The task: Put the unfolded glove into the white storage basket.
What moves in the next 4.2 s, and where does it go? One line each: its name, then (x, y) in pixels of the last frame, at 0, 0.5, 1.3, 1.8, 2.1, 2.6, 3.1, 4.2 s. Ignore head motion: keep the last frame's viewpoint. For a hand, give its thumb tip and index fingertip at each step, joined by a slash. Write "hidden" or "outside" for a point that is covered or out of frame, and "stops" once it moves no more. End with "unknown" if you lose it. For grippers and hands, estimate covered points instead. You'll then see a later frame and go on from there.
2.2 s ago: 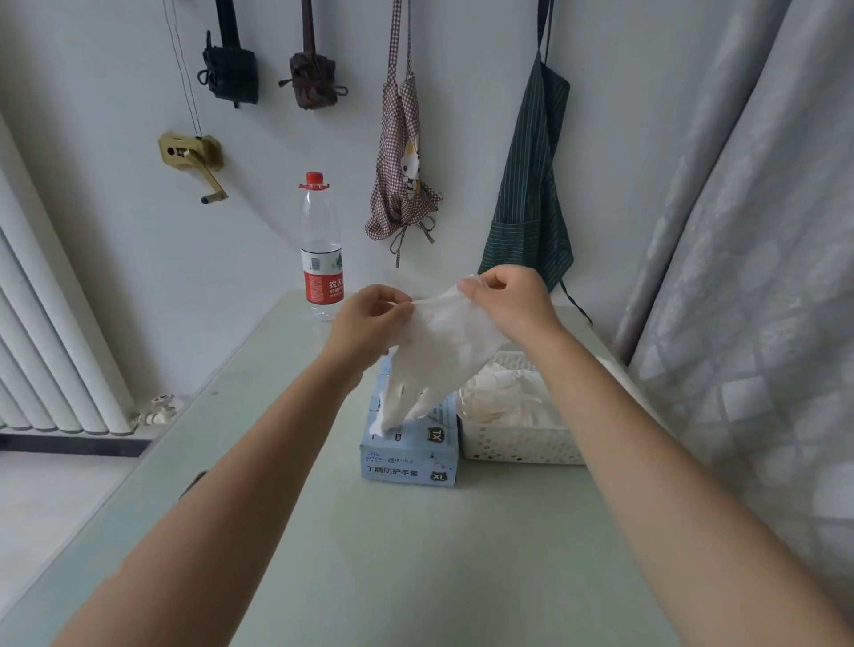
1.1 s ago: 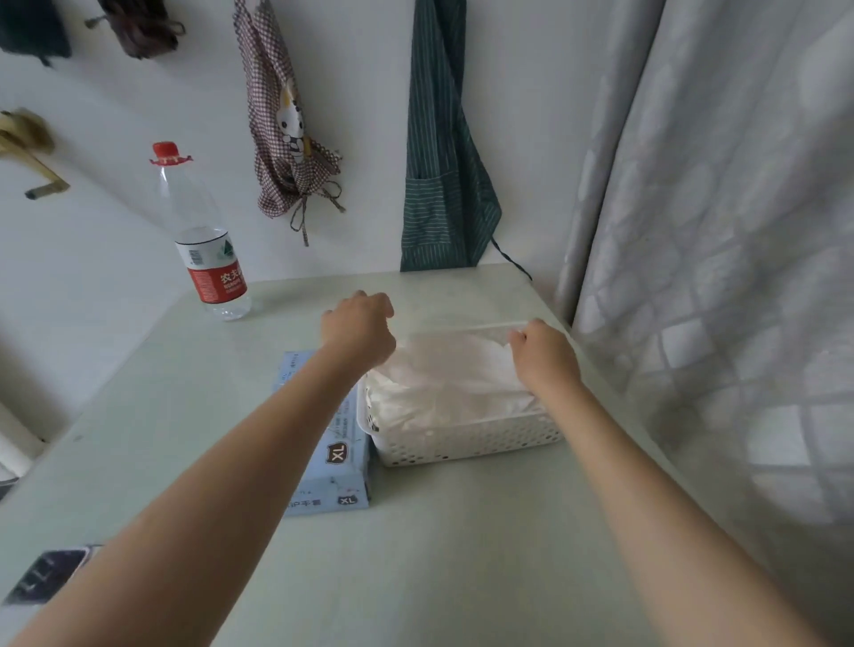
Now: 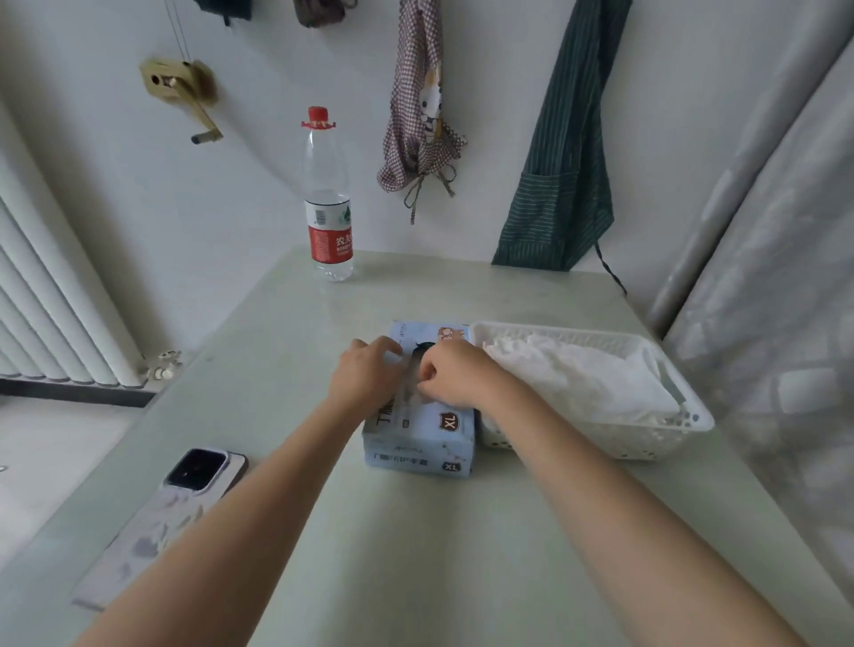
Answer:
white glove: (411, 380) (397, 371) (399, 355) (405, 295) (419, 396) (391, 407) (403, 414) (602, 354)
left hand: (407, 357)/(399, 350) (389, 364)/(394, 357) (443, 317)/(429, 327) (422, 232)/(430, 234) (437, 305)/(448, 305) (409, 299)/(414, 305) (425, 337)/(443, 316) (524, 325)/(514, 298)
right hand: (430, 378)/(436, 391) (454, 329)/(447, 332) (458, 282)/(460, 284) (491, 248)/(478, 275) (455, 272)/(428, 319) (424, 329)/(450, 360) (449, 291)/(454, 300) (638, 329)/(636, 347)

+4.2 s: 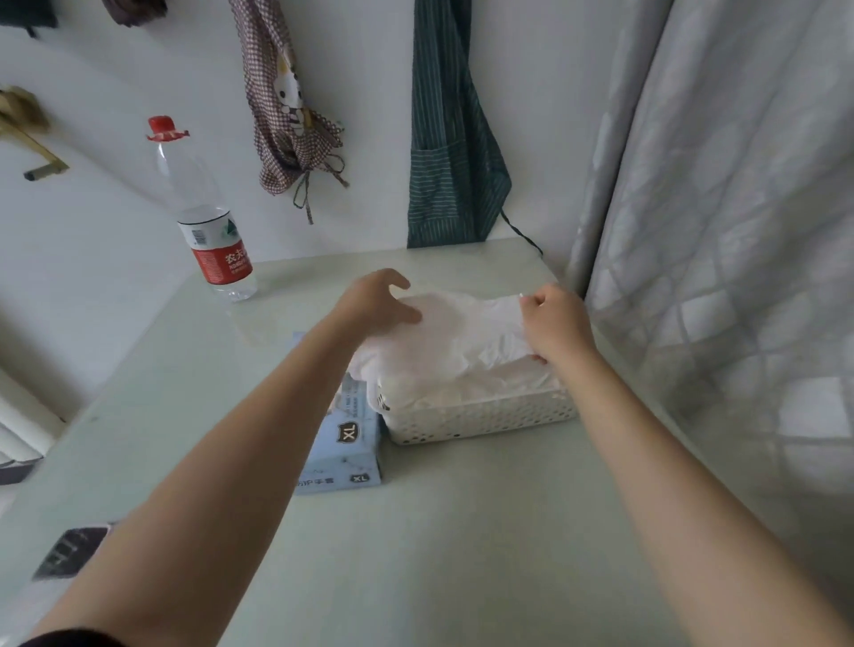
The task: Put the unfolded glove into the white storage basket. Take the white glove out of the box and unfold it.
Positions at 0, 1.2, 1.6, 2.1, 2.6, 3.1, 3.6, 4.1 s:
white glove: (451, 340) (414, 386) stops
white glove: hidden hidden (332, 389) (328, 345) (320, 359) (314, 338) (339, 348) (341, 330)
left hand: (416, 312)/(405, 286) (379, 298)/(394, 304) (263, 352)/(279, 351) (314, 352)/(304, 344) (283, 317)/(292, 331) (269, 341)/(279, 330) (273, 311)/(309, 297) (270, 325)/(291, 325)
right hand: (529, 293)/(532, 312) (505, 297)/(498, 294) (324, 371)/(327, 371) (307, 273)/(321, 284) (356, 278)/(369, 291) (300, 357)/(295, 322) (286, 275)/(307, 290) (331, 219)/(356, 253)

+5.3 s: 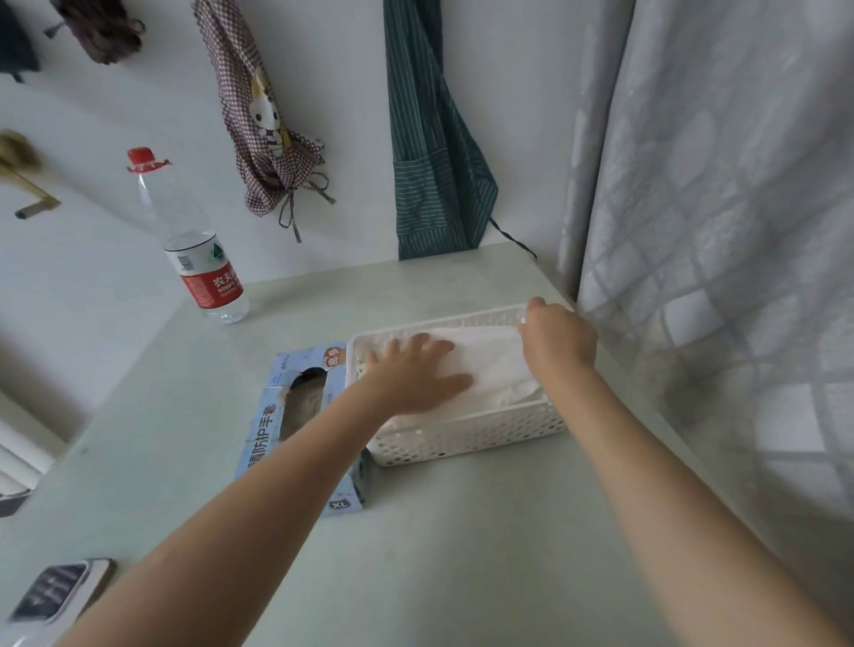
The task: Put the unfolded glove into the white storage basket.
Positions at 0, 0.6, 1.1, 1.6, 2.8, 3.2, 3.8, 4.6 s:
white glove: (480, 367) (435, 383) stops
white glove: hidden hidden (277, 417) (246, 410) (235, 405) (237, 371) (207, 351) (241, 401)
left hand: (467, 376)/(449, 342) (294, 367)/(309, 359) (265, 411)/(284, 387) (262, 410)/(280, 388) (246, 360)/(256, 361) (230, 294)/(239, 296) (160, 328)/(181, 321) (245, 334)/(273, 331)
right hand: (538, 327)/(540, 322) (361, 338)/(370, 349) (319, 407)/(318, 402) (286, 384)/(301, 376) (273, 378)/(284, 366) (290, 357)/(292, 352) (297, 302)/(297, 313) (227, 292)/(263, 303)

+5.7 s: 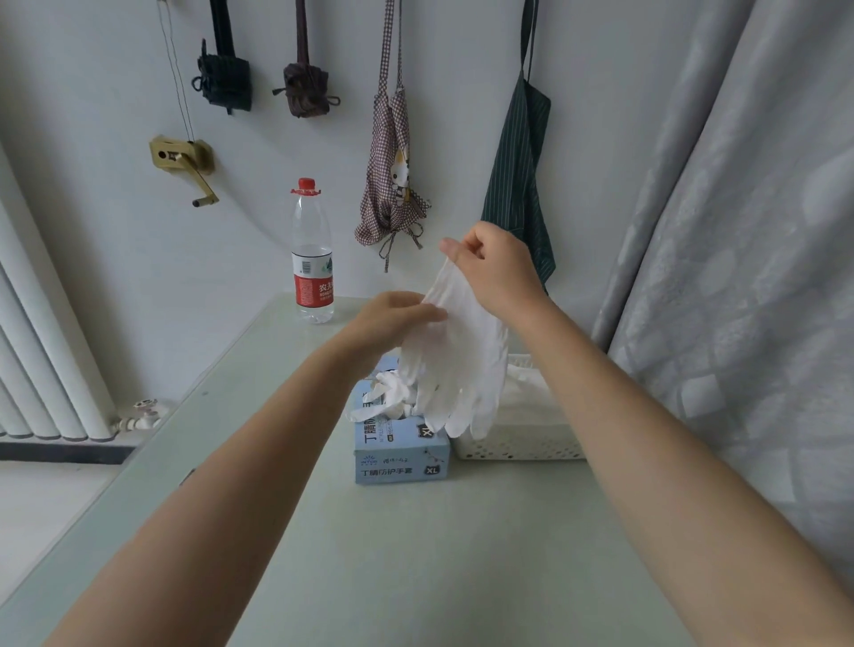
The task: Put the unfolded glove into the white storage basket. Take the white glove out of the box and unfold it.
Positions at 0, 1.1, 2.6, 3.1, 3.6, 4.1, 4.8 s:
white glove: (456, 350) (543, 381) (500, 390) stops
white glove: (384, 396) (384, 396) (391, 394) (398, 347) (414, 345) (419, 335) (430, 360)
left hand: (441, 314)/(443, 319) (505, 338)/(509, 334) (379, 365)/(387, 366) (390, 313)/(391, 326) (368, 318)/(378, 325) (399, 322)/(386, 330) (427, 291)/(420, 304)
right hand: (443, 238)/(465, 258) (582, 352)/(584, 360) (412, 375)/(416, 387) (395, 312)/(413, 318) (425, 306)/(435, 331) (444, 326)/(447, 319) (443, 266)/(458, 279)

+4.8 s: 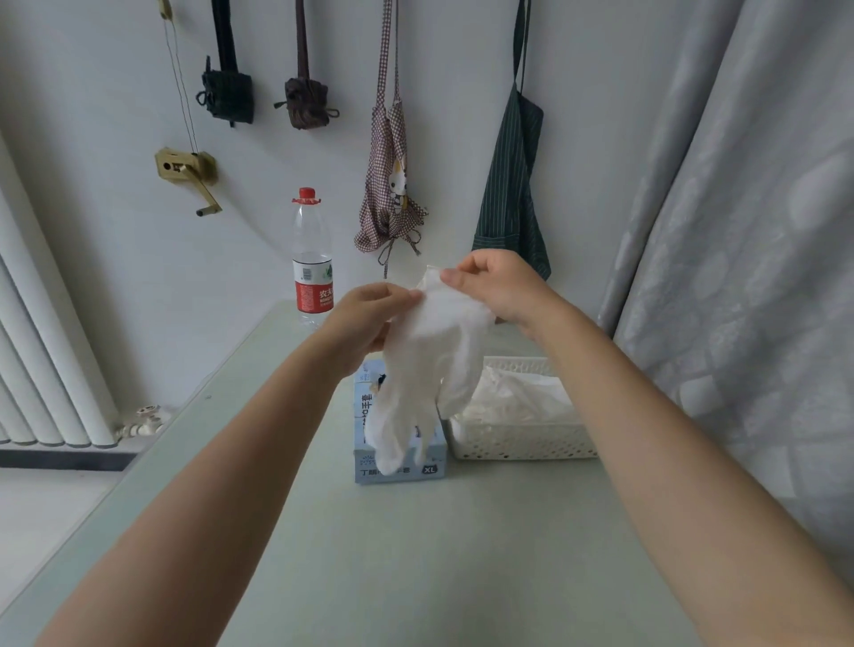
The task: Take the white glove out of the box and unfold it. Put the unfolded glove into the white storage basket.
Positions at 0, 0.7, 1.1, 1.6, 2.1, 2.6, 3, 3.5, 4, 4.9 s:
white glove: (424, 360) (422, 354) (488, 372) (558, 388) (491, 395) stops
white glove: (395, 399) (395, 399) (395, 399) (395, 399) (395, 399) (393, 404) (394, 397) (403, 359) (408, 381) (412, 372)
left hand: (422, 295)/(416, 307) (398, 357)/(404, 366) (462, 359)/(453, 361) (546, 404)/(526, 379) (517, 356)/(501, 351) (369, 392)/(358, 372) (374, 391)/(373, 369) (396, 339)/(393, 348) (378, 324)/(385, 328) (379, 338)/(380, 343)
right hand: (437, 270)/(452, 283) (451, 298)/(455, 307) (523, 350)/(531, 359) (577, 367)/(582, 367) (564, 344)/(572, 342) (388, 388)/(405, 391) (398, 375)/(402, 382) (424, 309)/(417, 329) (407, 363)/(415, 367) (443, 355)/(444, 349)

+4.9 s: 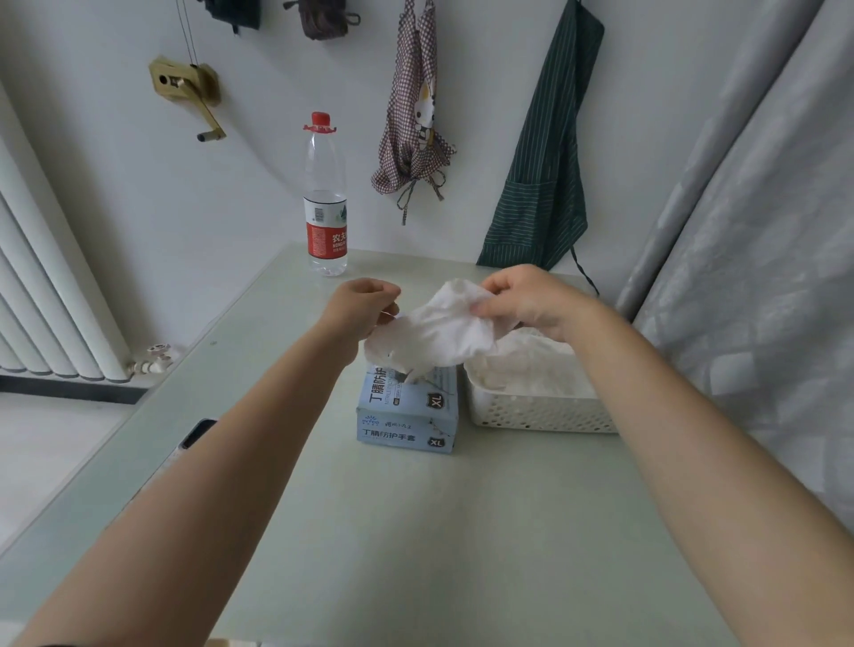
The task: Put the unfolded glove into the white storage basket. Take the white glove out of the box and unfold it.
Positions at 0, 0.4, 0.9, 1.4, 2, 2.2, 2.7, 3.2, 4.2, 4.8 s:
white glove: (434, 331) (454, 350) (483, 322) (451, 318) (455, 292) (445, 268) (529, 343) (597, 362) (564, 356) (564, 356)
white glove: hidden hidden (416, 356) (416, 356) (416, 356) (416, 356) (416, 356) (416, 356) (409, 355) (414, 313)
left hand: (399, 291)/(400, 297) (462, 310)/(457, 308) (478, 298)/(474, 293) (413, 305)/(432, 275) (420, 295)/(421, 304) (408, 237)/(409, 238) (502, 295)/(506, 285) (574, 378)/(554, 342) (384, 335)/(395, 335) (404, 301)/(409, 303)
right hand: (471, 315)/(472, 307) (468, 303)/(471, 297) (486, 229)/(484, 234) (437, 230)/(443, 246) (481, 232)/(484, 240) (491, 224)/(487, 227) (589, 319)/(583, 318) (639, 346)/(633, 333) (413, 335)/(417, 338) (433, 254)/(435, 260)

